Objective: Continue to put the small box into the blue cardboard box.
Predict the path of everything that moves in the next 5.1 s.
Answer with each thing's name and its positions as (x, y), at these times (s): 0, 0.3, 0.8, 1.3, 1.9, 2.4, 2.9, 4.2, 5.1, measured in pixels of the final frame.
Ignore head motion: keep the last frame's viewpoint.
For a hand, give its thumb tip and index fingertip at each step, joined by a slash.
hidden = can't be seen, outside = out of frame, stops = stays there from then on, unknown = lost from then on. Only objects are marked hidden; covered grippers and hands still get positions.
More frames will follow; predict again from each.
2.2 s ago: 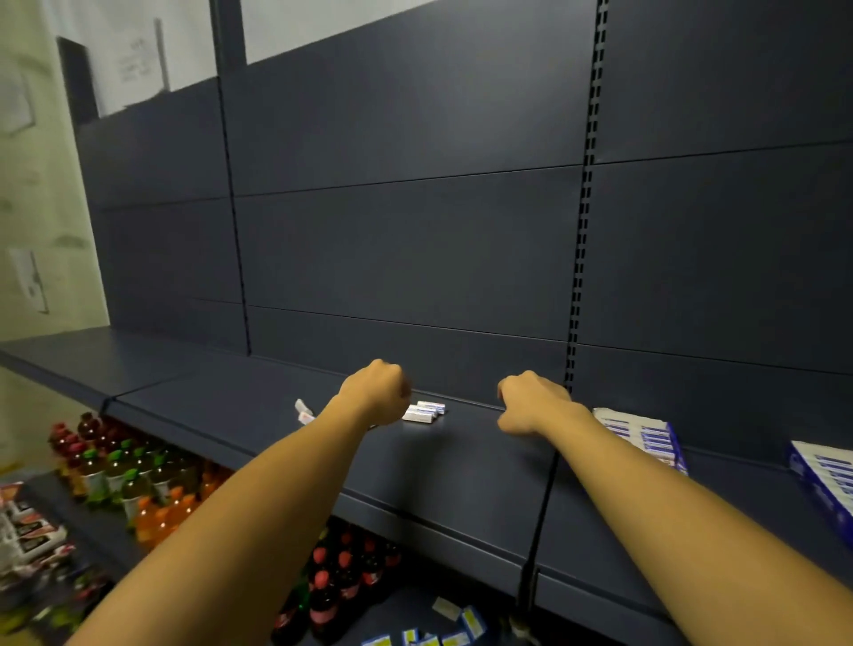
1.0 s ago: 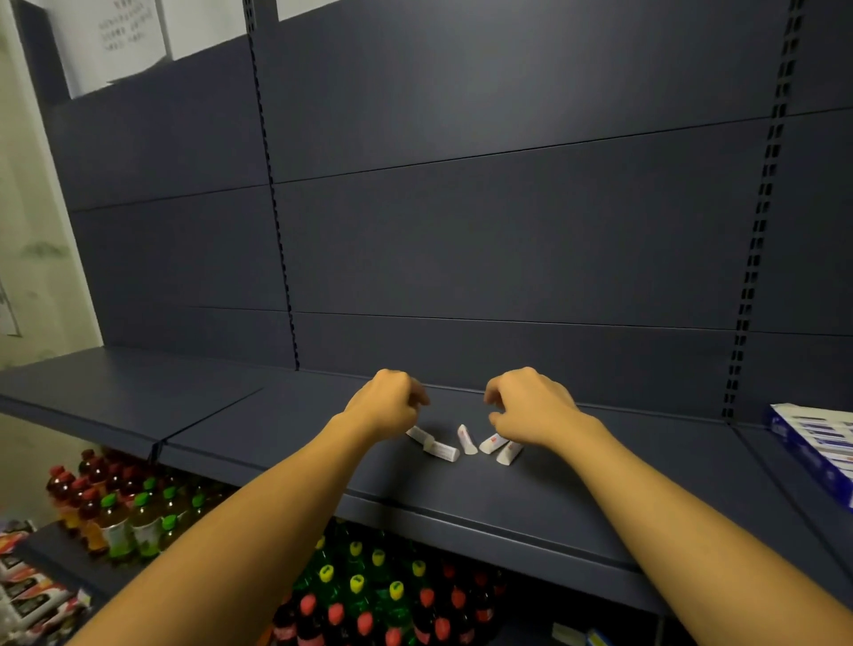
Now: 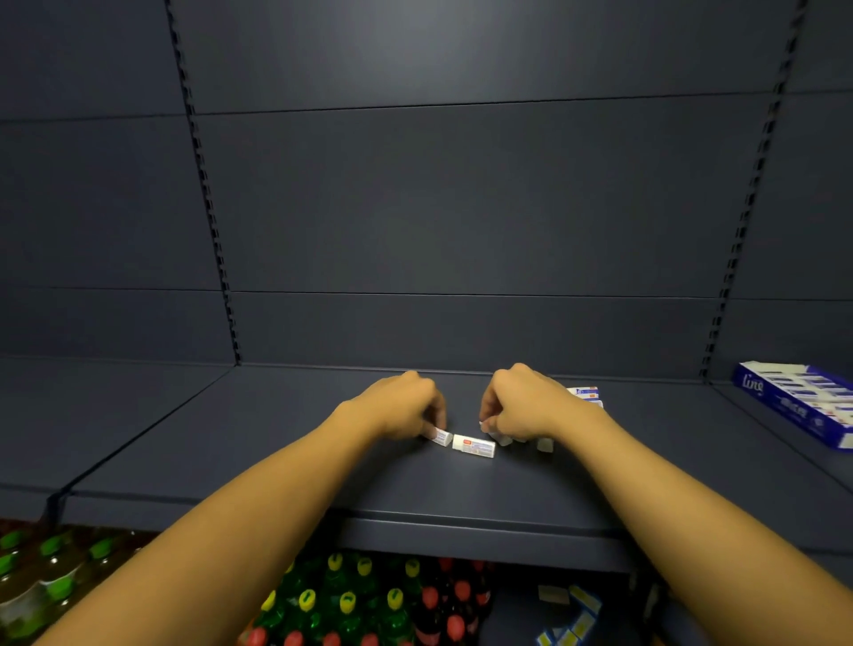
small white and blue box: (439, 437) (431, 435) (415, 418) (410, 416) (471, 395) (597, 395) (773, 414) (816, 368) (823, 389)
small white and blue box: (473, 446) (474, 446) (473, 447) (470, 434) (552, 408) (730, 422) outside outside (850, 390)
left hand: (431, 434)/(438, 429) (419, 439)/(433, 425) (410, 426)/(415, 413) (406, 421)/(411, 408) (471, 396)/(472, 383) (593, 401)/(595, 387) (775, 418)/(767, 401) (815, 367)/(806, 359) (828, 392)/(807, 377)
right hand: (488, 425)/(490, 426) (482, 440)/(482, 432) (491, 435)/(486, 435) (487, 433)/(481, 420) (562, 407)/(565, 401) (755, 423)/(752, 418) outside outside outside/(845, 383)

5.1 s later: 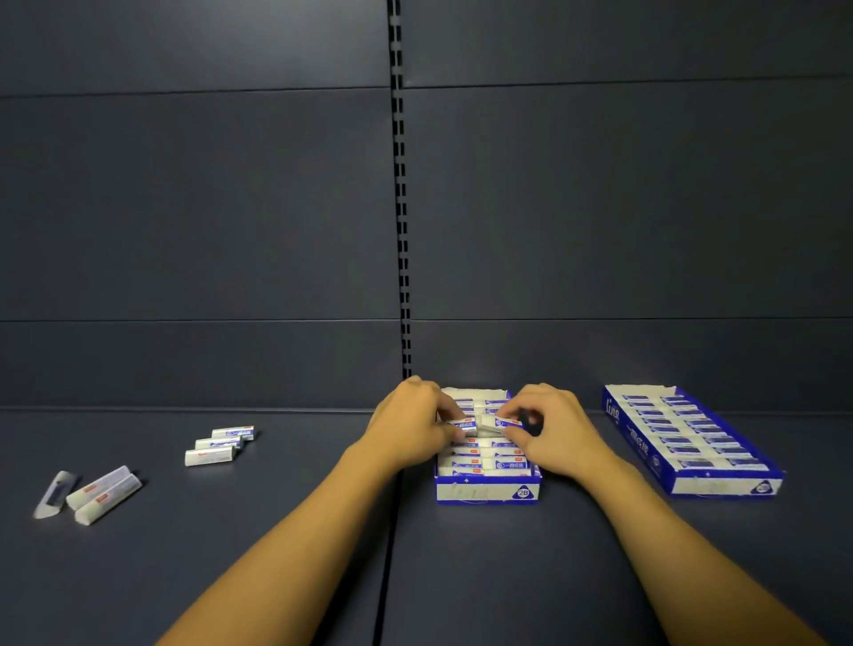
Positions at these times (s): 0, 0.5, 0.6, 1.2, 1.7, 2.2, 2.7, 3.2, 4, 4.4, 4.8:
small white and blue box: (498, 424) (503, 423) (503, 424) (501, 434) (497, 438) (498, 438) (502, 443) hidden hidden hidden hidden
left hand: (467, 429)/(462, 409) (467, 440)/(467, 417) (466, 441)/(466, 415) (463, 430)/(466, 417) (463, 429)/(466, 417) (461, 431)/(466, 420) (378, 409)/(385, 396) (233, 450)/(232, 450) outside outside (75, 435)/(99, 432)
right hand: (504, 432)/(500, 415) (508, 429)/(503, 413) (506, 430)/(503, 414) (501, 439)/(497, 416) (499, 440)/(494, 424) (500, 439)/(497, 429) (496, 417)/(486, 395) (397, 442)/(384, 422) (127, 506)/(135, 483) (162, 474)/(166, 456) (233, 409)/(227, 395)

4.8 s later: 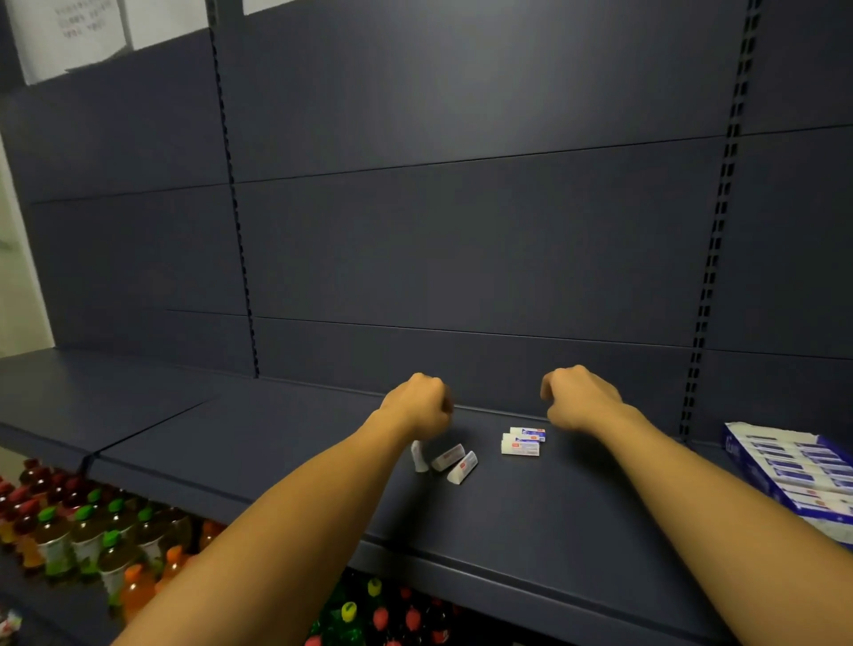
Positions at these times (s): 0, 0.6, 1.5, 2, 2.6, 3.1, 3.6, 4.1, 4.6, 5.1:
small white and blue box: (528, 432) (528, 432) (497, 427) (471, 396) (487, 383) (558, 398) (640, 419) (745, 458) (813, 458) (802, 436)
small white and blue box: (522, 438) (522, 438) (522, 430) (517, 427) (546, 386) (638, 416) (765, 456) outside outside outside
left hand: (439, 412)/(444, 413) (513, 428)/(519, 429) (484, 427)/(487, 420) (456, 403)/(460, 397) (475, 390)/(475, 381) (546, 406)/(545, 394) (623, 429)/(623, 414) (742, 470)/(730, 449) (818, 475)/(794, 447) (799, 447)/(789, 433)
right hand: (559, 410)/(545, 398) (589, 414)/(570, 410) (530, 437)/(528, 424) (523, 443)/(527, 429) (556, 392)/(554, 386) (649, 428)/(647, 420) (781, 473)/(778, 460) outside outside outside

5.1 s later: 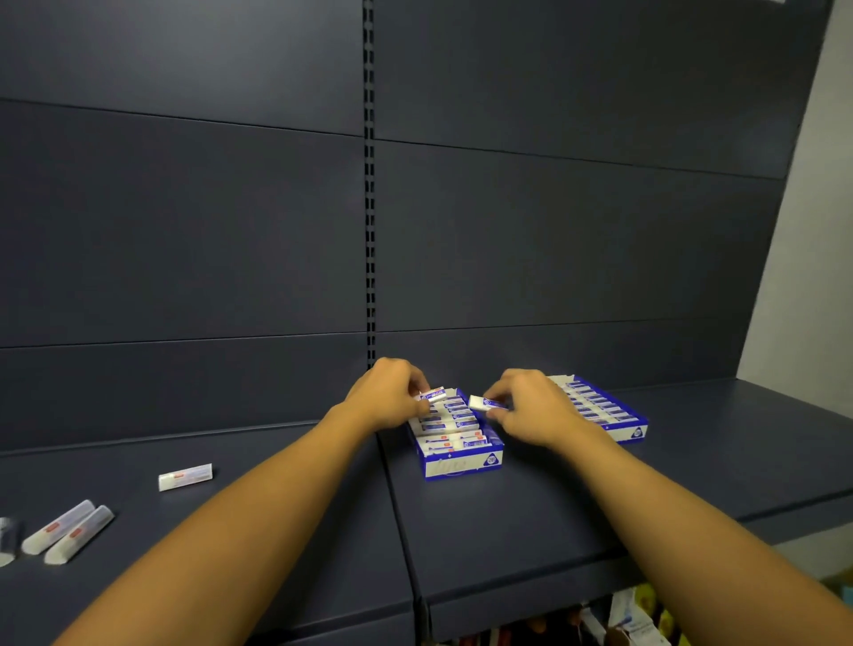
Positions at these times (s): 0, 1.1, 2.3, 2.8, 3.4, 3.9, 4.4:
small white and blue box: (432, 396) (434, 421) (438, 433) (439, 433) (438, 438) hidden hidden
small white and blue box: (486, 405) (471, 405) (468, 428) (468, 429) (468, 434) hidden hidden
left hand: (430, 405)/(426, 394) (430, 427)/(430, 414) (433, 436)/(428, 425) (433, 438)/(428, 426) (355, 420)/(355, 408) (246, 463)/(234, 454) outside
right hand: (485, 409)/(482, 396) (469, 415)/(467, 400) (465, 436)/(457, 417) (464, 439)/(462, 424) (448, 409)/(437, 397) (388, 436)/(374, 426) (242, 465)/(235, 448)

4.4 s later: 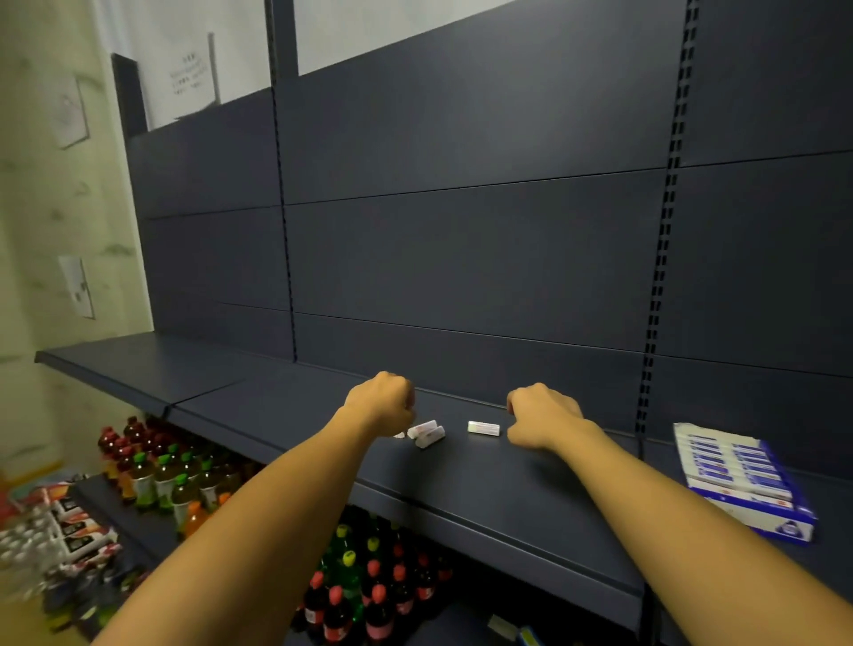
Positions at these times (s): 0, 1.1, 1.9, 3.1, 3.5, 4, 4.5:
small white and blue box: (400, 426) (400, 426) (400, 425) (411, 402) (435, 388) (475, 402) (505, 407)
small white and blue box: (484, 428) (484, 428) (484, 428) (483, 428) (496, 404) (537, 423) (590, 441)
left hand: (406, 411)/(407, 405) (389, 406)/(403, 401) (392, 425)/(403, 421) (398, 405)/(412, 402) (425, 390)/(438, 388) (464, 404)/(476, 401) (493, 413)/(502, 407)
right hand: (520, 426)/(516, 415) (470, 401)/(461, 391) (495, 398)/(482, 393) (482, 431)/(480, 417) (492, 406)/(492, 397) (533, 430)/(534, 419) (590, 447)/(587, 437)

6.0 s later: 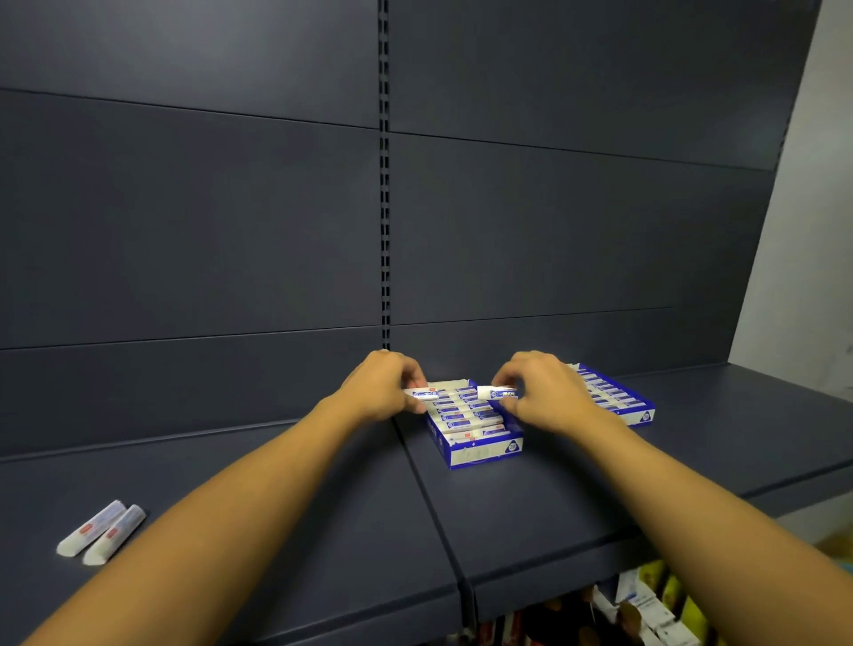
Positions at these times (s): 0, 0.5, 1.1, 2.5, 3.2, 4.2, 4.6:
small white and blue box: (421, 393) (437, 387) (455, 409) (461, 429) stops
small white and blue box: (497, 393) (496, 382) (487, 403) (491, 422) stops
left hand: (423, 412)/(421, 393) (441, 396)/(438, 383) (462, 414)/(455, 398) (463, 431)/(456, 418) (464, 431)/(457, 421) (461, 426)/(460, 424) (406, 402)/(408, 395)
right hand: (498, 397)/(494, 384) (495, 392)/(491, 379) (489, 413)/(486, 398) (494, 427)/(484, 411) (492, 431)/(487, 417) (491, 417)/(495, 418) (473, 388)/(469, 379)

